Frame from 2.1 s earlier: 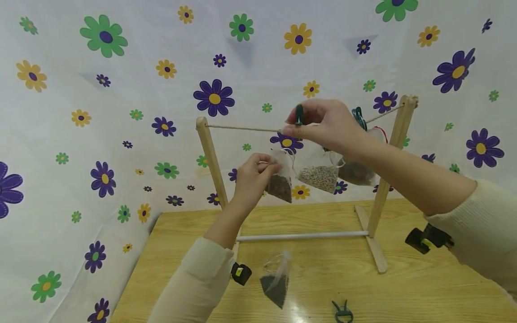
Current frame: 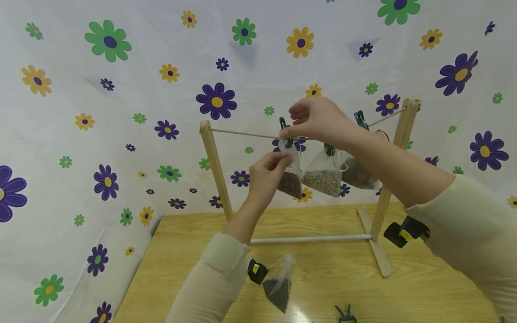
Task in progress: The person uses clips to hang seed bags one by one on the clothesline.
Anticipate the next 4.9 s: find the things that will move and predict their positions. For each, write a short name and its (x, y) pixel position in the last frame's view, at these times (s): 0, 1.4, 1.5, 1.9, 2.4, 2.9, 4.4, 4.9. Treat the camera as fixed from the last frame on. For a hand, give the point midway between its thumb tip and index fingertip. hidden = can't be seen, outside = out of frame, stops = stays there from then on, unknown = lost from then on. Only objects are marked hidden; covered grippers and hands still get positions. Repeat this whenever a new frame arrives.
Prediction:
mesh bag of black seeds: (278, 289) (278, 289) (278, 289) (278, 289) (283, 290) (286, 293) (266, 266) (258, 254)
green plastic clip: (347, 315) (347, 315) (347, 315) (347, 315) (345, 321) hidden (330, 249) (324, 228)
left hand: (281, 157) (263, 239) (264, 245) (269, 258) (281, 270) (282, 272) (259, 248) (252, 234)
right hand: (277, 126) (321, 246) (320, 258) (329, 287) (330, 305) (329, 303) (308, 250) (303, 232)

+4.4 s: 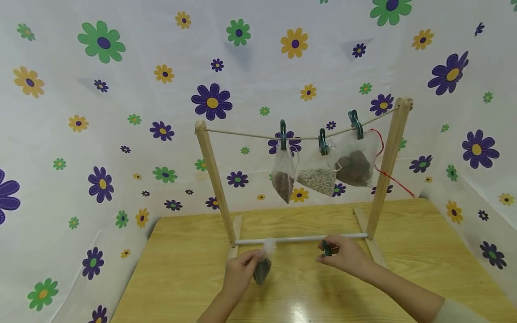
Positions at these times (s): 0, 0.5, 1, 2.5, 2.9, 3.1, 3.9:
mesh bag of black seeds: (263, 266) (255, 254) (254, 236) (249, 174) (248, 168) (246, 164) hidden
green plastic clip: (326, 248) (321, 227) (310, 214) (249, 132) (251, 138) (254, 138) (254, 141)
left hand: (256, 248) (249, 234) (245, 216) (237, 151) (233, 145) (233, 141) unknown
right hand: (305, 249) (299, 232) (290, 216) (227, 130) (229, 133) (232, 131) unknown

